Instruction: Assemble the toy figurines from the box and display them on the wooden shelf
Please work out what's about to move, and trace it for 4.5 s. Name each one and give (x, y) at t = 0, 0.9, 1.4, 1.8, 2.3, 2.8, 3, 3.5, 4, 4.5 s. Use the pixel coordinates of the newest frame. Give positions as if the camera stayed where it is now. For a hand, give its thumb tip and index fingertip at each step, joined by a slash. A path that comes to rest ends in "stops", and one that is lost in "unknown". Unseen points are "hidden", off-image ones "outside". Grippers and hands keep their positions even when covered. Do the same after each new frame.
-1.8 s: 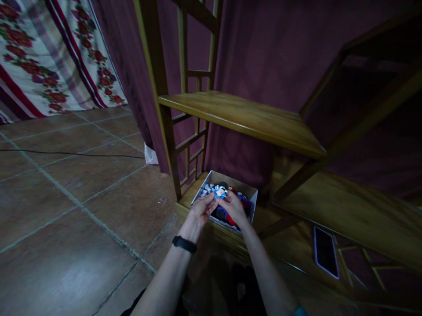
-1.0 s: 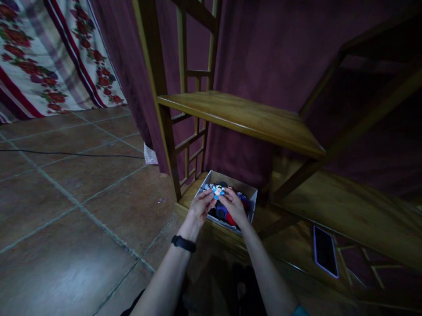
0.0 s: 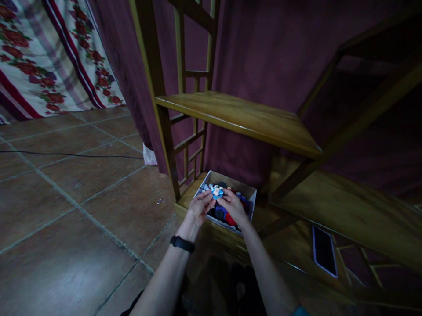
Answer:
small figurine with blue base: (217, 192) (218, 192) (218, 191) (217, 200) (237, 235) outside outside outside outside outside
left hand: (213, 195)/(212, 191) (219, 200)/(216, 191) (218, 200)/(217, 192) (217, 210)/(215, 203) (240, 254)/(230, 234) outside/(286, 310) outside unknown
right hand: (218, 200)/(219, 190) (219, 200)/(218, 190) (221, 200)/(221, 190) (221, 212)/(221, 200) (262, 270)/(251, 236) outside/(298, 294) outside unknown

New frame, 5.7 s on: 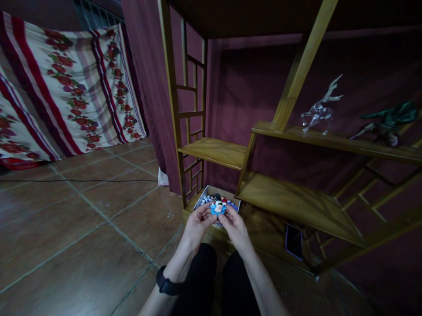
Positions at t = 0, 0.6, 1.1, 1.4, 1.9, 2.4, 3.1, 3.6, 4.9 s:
small figurine with blue base: (218, 207) (216, 211) (217, 207) (218, 209) (230, 213) (238, 218) (239, 215) (229, 217) (213, 217)
left hand: (218, 216)/(216, 204) (212, 217)/(211, 204) (214, 214)/(212, 206) (215, 215)/(212, 204) (230, 220)/(223, 209) (237, 225)/(232, 214) (236, 221)/(233, 214) (230, 226)/(225, 211) (210, 223)/(210, 219)
right hand: (220, 215)/(219, 204) (219, 218)/(216, 208) (218, 213)/(218, 205) (218, 214)/(218, 207) (231, 217)/(230, 211) (243, 226)/(241, 217) (245, 222)/(242, 212) (232, 224)/(232, 212) (216, 225)/(218, 215)

